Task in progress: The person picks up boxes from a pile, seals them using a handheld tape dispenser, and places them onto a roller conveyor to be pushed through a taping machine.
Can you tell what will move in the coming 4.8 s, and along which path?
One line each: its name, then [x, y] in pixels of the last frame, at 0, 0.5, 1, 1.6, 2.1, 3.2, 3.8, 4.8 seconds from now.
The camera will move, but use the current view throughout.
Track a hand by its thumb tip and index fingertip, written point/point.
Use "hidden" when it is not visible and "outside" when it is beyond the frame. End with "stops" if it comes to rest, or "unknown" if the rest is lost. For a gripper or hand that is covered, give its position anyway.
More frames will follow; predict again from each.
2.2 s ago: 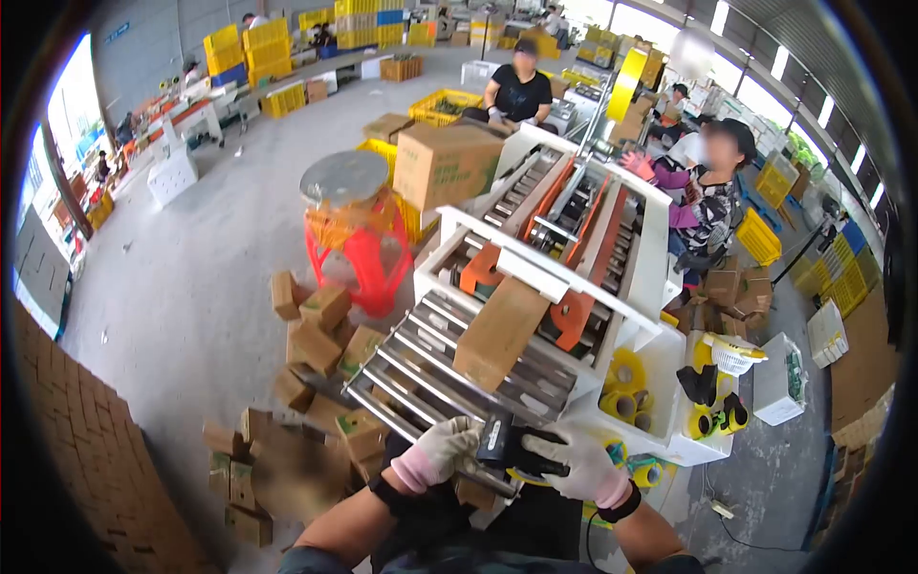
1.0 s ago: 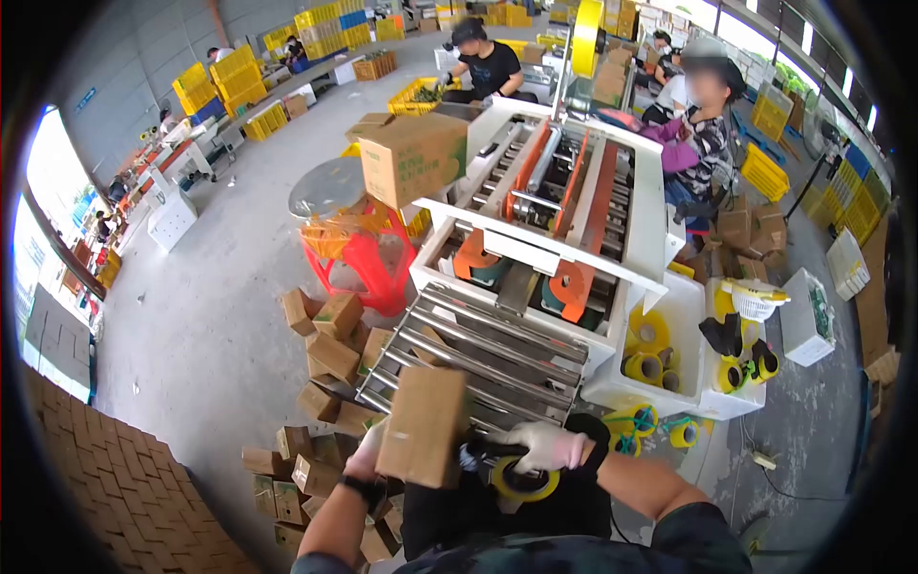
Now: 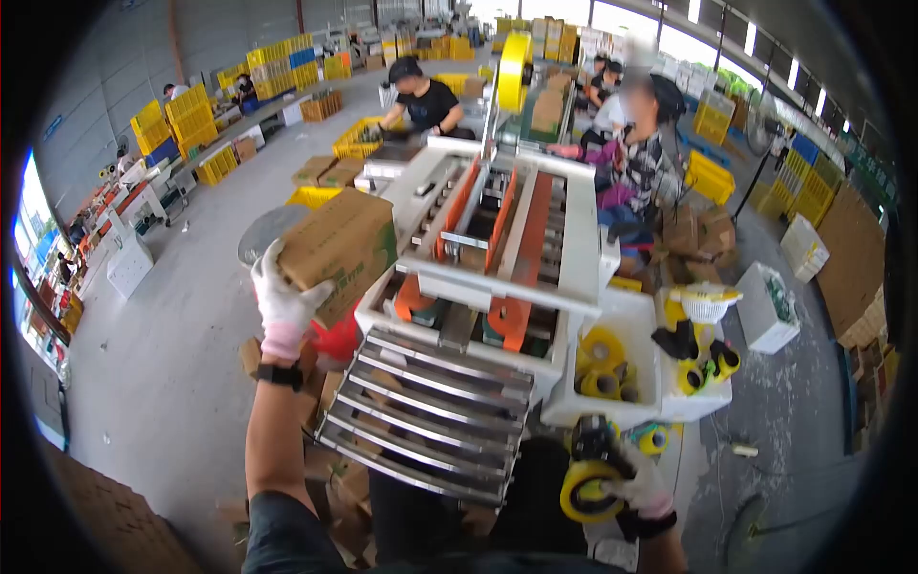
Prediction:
handheld tape dispenser with yellow roll: [592, 471] [538, 493] [520, 489] [522, 496] [444, 510] [479, 380] [525, 473] [646, 501]
larger cardboard box with green print: [339, 253] [459, 472] [451, 473] [452, 459] [287, 524] hidden hidden hidden
small brown cardboard box: hidden [438, 358] [438, 358] [438, 358] [438, 358] [432, 361] [426, 412] hidden
left hand: [329, 289]/[279, 246] [467, 530]/[431, 504] [397, 455]/[402, 468] [420, 451]/[420, 449] [358, 506]/[401, 510] [410, 362]/[426, 360] [412, 403]/[389, 368] [454, 546]/[444, 525]
right hand: [598, 486]/[603, 443] [562, 510]/[550, 477] [564, 498]/[532, 486] [531, 497]/[507, 465] [469, 521]/[434, 487] [508, 396]/[477, 376] [527, 477]/[511, 438] [653, 514]/[643, 497]

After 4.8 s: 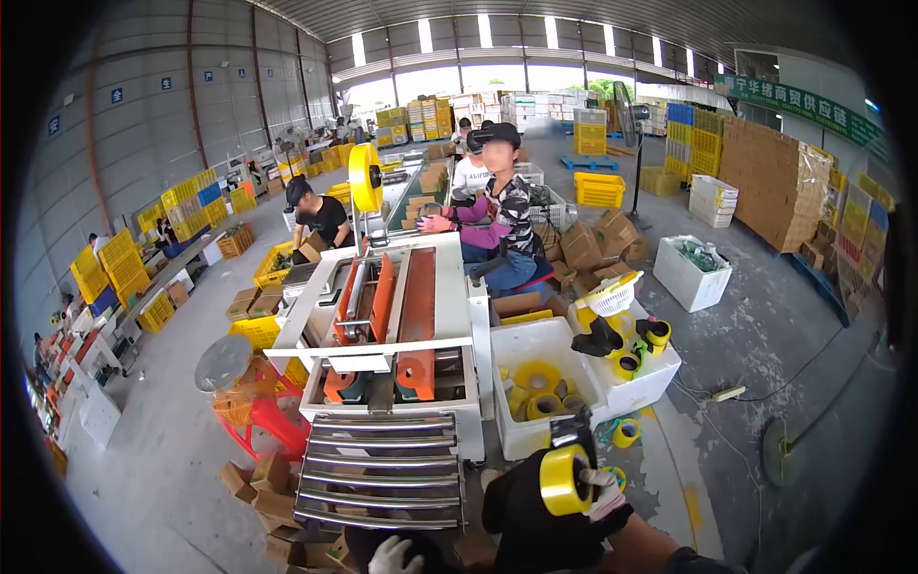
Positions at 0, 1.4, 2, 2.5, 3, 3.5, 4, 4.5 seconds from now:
handheld tape dispenser with yellow roll: [568, 466] [499, 413] [530, 420] [534, 423] [513, 443] [486, 467] [458, 459] [434, 417]
left hand: [419, 559]/[406, 543] outside outside [451, 570]/[442, 568] unknown
right hand: [580, 475]/[565, 465] [520, 419]/[509, 413] [552, 429]/[538, 420] [540, 437]/[535, 425] unknown

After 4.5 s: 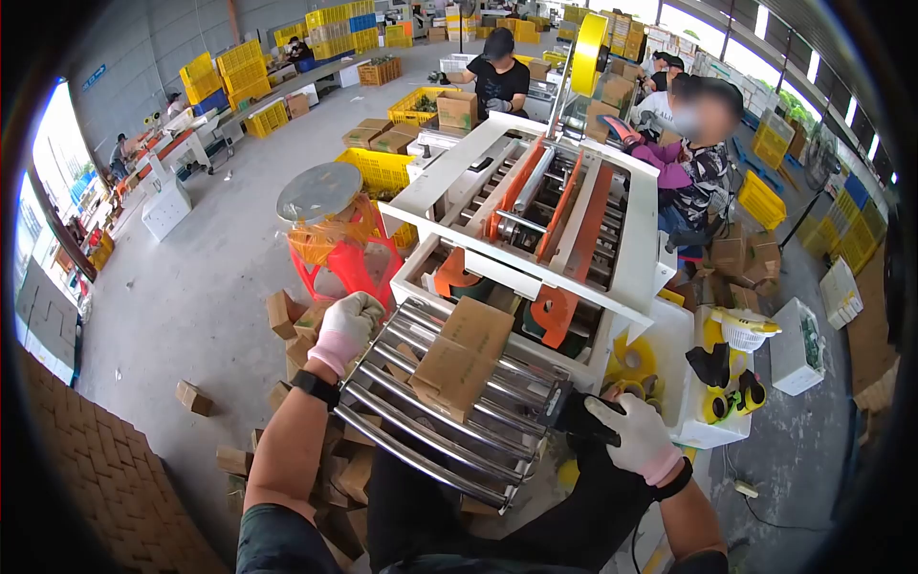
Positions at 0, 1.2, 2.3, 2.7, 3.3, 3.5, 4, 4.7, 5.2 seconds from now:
handheld tape dispenser with yellow roll: [579, 418] [569, 456] [520, 462] [553, 391] [501, 419] [497, 428] [557, 466] [596, 482] [598, 471]
small brown cardboard box: [462, 359] [443, 382] [271, 468] hidden hidden hidden hidden hidden hidden
small brown cardboard box: hidden hidden [472, 346] [472, 346] [445, 390] [451, 387] [433, 413] [361, 455] [329, 472]
left hand: [374, 311]/[380, 312] [456, 434]/[431, 368] [476, 432]/[482, 436] [407, 313]/[408, 314] [408, 377]/[405, 368] [459, 415]/[425, 363] [437, 445]/[407, 378] [470, 467]/[457, 426] [472, 466]/[464, 431]
right hand: [608, 435]/[582, 404] [578, 468]/[567, 419] [559, 482]/[533, 450] [584, 418]/[557, 384] [538, 437]/[501, 411] [524, 444]/[492, 413] [567, 470]/[549, 427] [604, 494]/[603, 439] [606, 480]/[613, 428]

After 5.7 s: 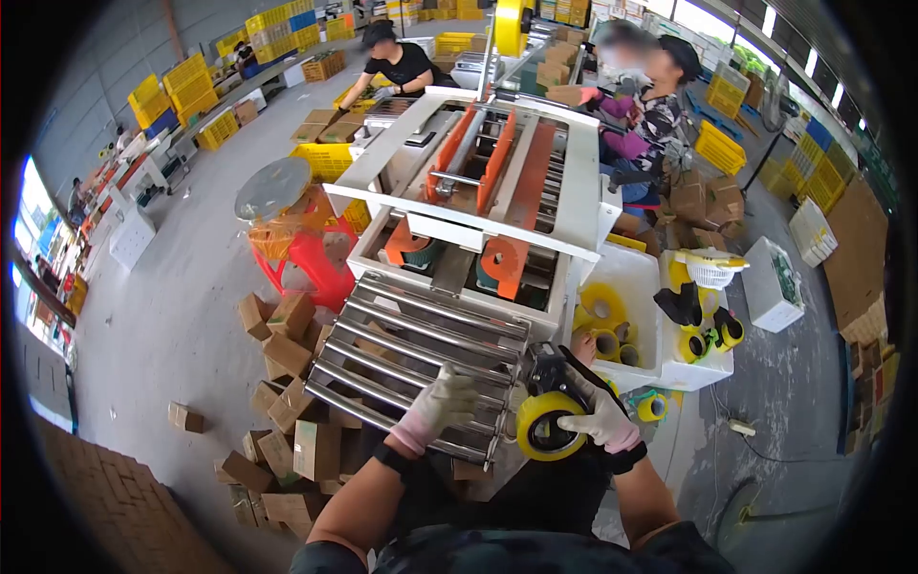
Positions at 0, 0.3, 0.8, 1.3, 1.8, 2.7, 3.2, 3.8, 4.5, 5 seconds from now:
handheld tape dispenser with yellow roll: [548, 408] [519, 408] [516, 392] [487, 329] [455, 375] [520, 406] [470, 442] [479, 446] [541, 409] [548, 323]
small brown cardboard box: hidden [441, 258] [441, 258] [425, 309] [406, 352] [343, 384] [219, 385] stops
left hand: [445, 369]/[470, 385] [452, 367]/[493, 392] [369, 344]/[379, 339] [381, 299]/[382, 299] [389, 348]/[392, 343] [352, 398]/[302, 342] [401, 416]/[430, 423] [438, 428]/[446, 433] [318, 357]/[321, 363] [344, 251]/[349, 248]
right hand: [559, 424]/[559, 367] [540, 430]/[527, 383] [554, 412]/[518, 384] [524, 343]/[489, 323] [495, 386]/[453, 365] [535, 412]/[503, 367] [513, 454]/[473, 425] [523, 460]/[480, 432] [575, 420]/[536, 402] [577, 345]/[544, 310]

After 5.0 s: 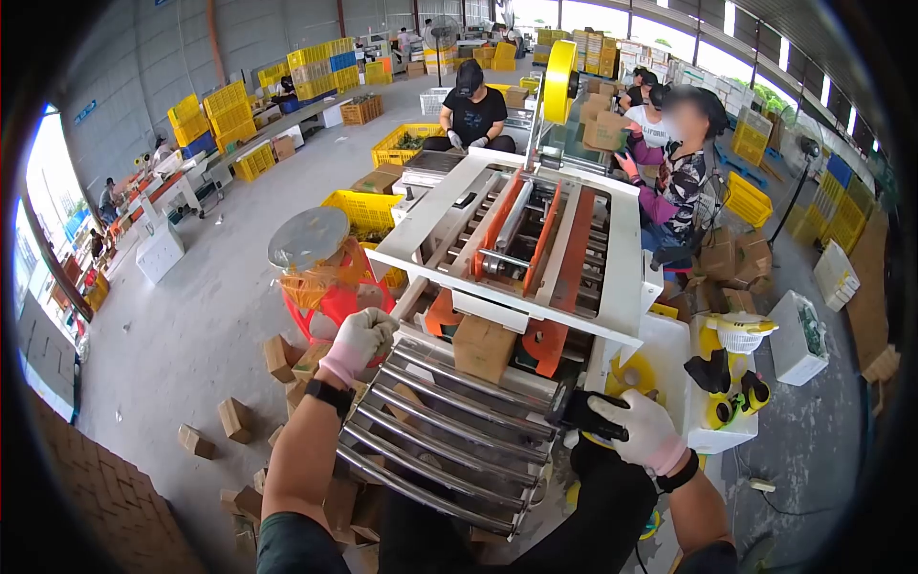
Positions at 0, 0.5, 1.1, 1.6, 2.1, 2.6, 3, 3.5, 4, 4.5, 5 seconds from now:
handheld tape dispenser with yellow roll: [591, 415] [524, 388] [486, 466] [526, 495] [535, 495] [527, 508] [506, 491] [507, 490] [563, 503] [572, 434] [517, 402]
small brown cardboard box: [485, 346] [467, 373] [427, 444] [367, 459] [258, 521] [258, 521] [258, 521] [258, 521] [258, 521] [258, 521] hidden
small brown cardboard box: hidden hidden hidden hidden hidden hidden hidden hidden hidden [485, 356] [460, 382]
left hand: [388, 329]/[393, 326] [435, 365]/[438, 361] [451, 439]/[432, 399] [383, 464]/[338, 410] [454, 463]/[496, 485] [483, 494]/[490, 494] [465, 474]/[467, 476] [429, 463]/[433, 467] [366, 456]/[372, 454] [394, 356]/[399, 357] [438, 376]/[439, 367]
right hand: [616, 435]/[589, 403] [559, 402]/[528, 383] [517, 479]/[485, 456] [534, 499]/[513, 461] [561, 512]/[540, 480] [563, 524]/[533, 497] [541, 494]/[500, 478] [546, 493]/[500, 481] [600, 506]/[557, 498] [610, 456]/[575, 429] [552, 416]/[515, 396]

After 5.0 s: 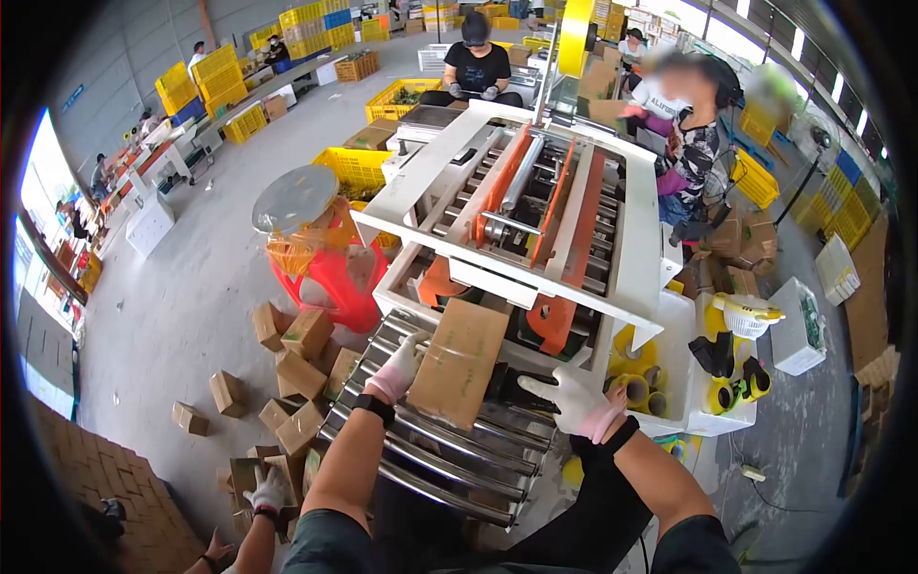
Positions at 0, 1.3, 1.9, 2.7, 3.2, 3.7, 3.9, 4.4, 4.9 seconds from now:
handheld tape dispenser with yellow roll: [522, 390] [502, 489] [499, 532] [502, 544] [542, 513] [531, 483] [534, 477] [527, 482] [526, 482]
small brown cardboard box: [458, 362] [428, 439] [254, 529] hidden hidden hidden hidden hidden hidden
left hand: [433, 355]/[434, 344] [454, 453]/[415, 395] [447, 504]/[475, 500] [453, 510]/[458, 507] [341, 476]/[347, 478] [345, 461]/[346, 467] [352, 455]/[352, 460] stops
right hand: [560, 407]/[520, 384] [512, 490]/[479, 460] [544, 541]/[496, 536] [542, 550]/[499, 542] [584, 512]/[538, 509] [570, 479]/[523, 475] [573, 478]/[527, 469] [565, 484]/[519, 476] [562, 481]/[519, 476]

